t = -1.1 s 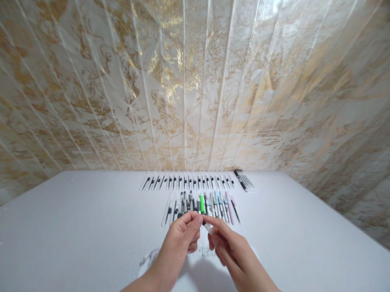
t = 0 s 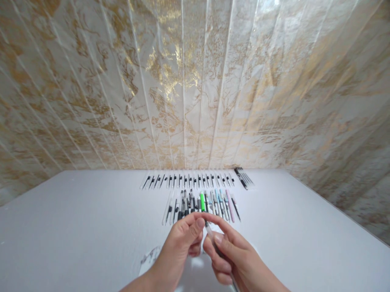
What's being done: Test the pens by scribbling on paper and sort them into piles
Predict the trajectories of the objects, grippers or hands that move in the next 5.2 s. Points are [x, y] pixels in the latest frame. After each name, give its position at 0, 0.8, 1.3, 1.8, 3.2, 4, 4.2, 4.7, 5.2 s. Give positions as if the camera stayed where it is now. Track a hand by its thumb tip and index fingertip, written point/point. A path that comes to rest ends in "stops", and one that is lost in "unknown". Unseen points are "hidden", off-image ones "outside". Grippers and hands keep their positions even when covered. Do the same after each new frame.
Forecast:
clear gel pen with black end: [218, 247] [219, 249] [218, 248] [217, 245] [218, 259] [241, 232] [243, 237] [244, 240] [243, 241]
left hand: [206, 216]/[209, 226] [208, 218]/[209, 224] [209, 220]/[210, 223] [209, 219]/[208, 226] [206, 218]/[209, 225] [212, 273]/[216, 263] [209, 270]/[214, 262] [206, 266]/[212, 264] [205, 274]/[211, 266]
right hand: [214, 232]/[202, 219] [214, 234]/[203, 216] [215, 234]/[203, 217] [212, 235]/[201, 217] [209, 250]/[209, 268] [222, 222]/[227, 227] [220, 227]/[223, 233] [219, 236]/[224, 243] [220, 239]/[225, 246]

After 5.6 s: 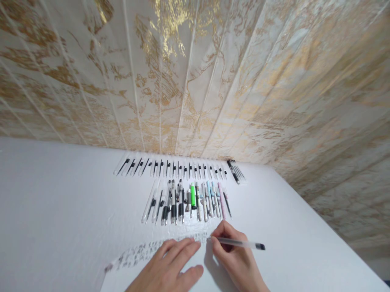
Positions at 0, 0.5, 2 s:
left hand: [190, 279]/[198, 272] [190, 279]/[198, 270] [185, 255]/[190, 218]
right hand: [210, 239]/[216, 247] [211, 239]/[216, 247] [220, 235]/[217, 237]

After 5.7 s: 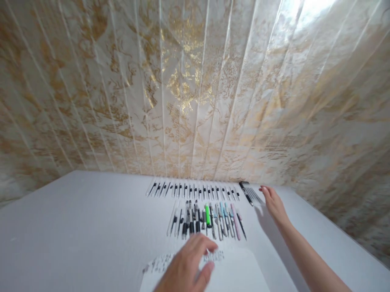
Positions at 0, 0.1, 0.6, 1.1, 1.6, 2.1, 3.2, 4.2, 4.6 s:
clear gel pen with black end: [171, 219] [171, 218] [170, 216] [166, 218] [164, 214] hidden [218, 237] [220, 235] [221, 245]
left hand: [213, 259]/[218, 256] [187, 222]/[194, 212] [171, 219]/[178, 212] [166, 220]/[170, 217] [153, 219]/[161, 221] unknown
right hand: [260, 186]/[258, 186] [260, 200]/[255, 197] [257, 216]/[252, 212] [256, 218]/[252, 213] [255, 217]/[251, 213] [247, 222]/[241, 215] [236, 210]/[231, 215] [230, 234]/[228, 235] [230, 246]/[225, 248]

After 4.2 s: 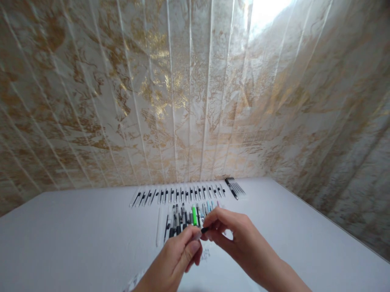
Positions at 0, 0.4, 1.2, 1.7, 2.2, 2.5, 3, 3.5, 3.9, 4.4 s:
clear gel pen with black end: [198, 234] [199, 243] [197, 244] [197, 243] [194, 240] [194, 242] stops
left hand: [201, 239]/[202, 255] [204, 246]/[199, 266] [201, 244]/[202, 264] [202, 245]/[199, 261] [197, 242]/[194, 256] [197, 244]/[193, 256] [195, 242]/[194, 238] [196, 245]/[197, 236] [190, 246]/[197, 232] [192, 243]/[197, 224]
right hand: [208, 231]/[205, 232] [209, 243]/[203, 245] [202, 240]/[206, 245] [199, 238]/[203, 245] [198, 233]/[204, 246] [198, 227]/[206, 247] [195, 233]/[202, 246] [195, 232]/[205, 248] [192, 229]/[206, 254] [192, 233]/[206, 251]

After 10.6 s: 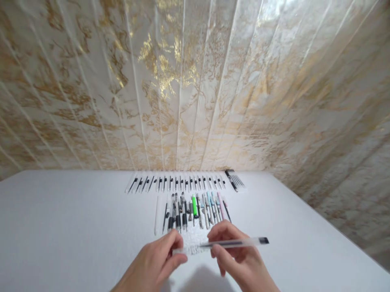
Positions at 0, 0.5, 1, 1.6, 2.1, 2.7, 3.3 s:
clear gel pen with black end: [234, 243] [233, 254] [215, 210] [242, 182] stops
clear pen cap: [180, 252] [191, 252] [204, 237] hidden hidden hidden hidden
left hand: [182, 256]/[177, 264] [192, 251]/[184, 263] [207, 255]/[202, 236] [157, 216]/[159, 207] [159, 212]/[162, 202] [148, 214]/[156, 202] [161, 212]/[168, 204]
right hand: [211, 242]/[210, 244] [202, 254]/[207, 258] [212, 207]/[210, 218] [241, 181]/[242, 178] [234, 192]/[232, 187] [218, 217]/[212, 213] [218, 218]/[212, 213]

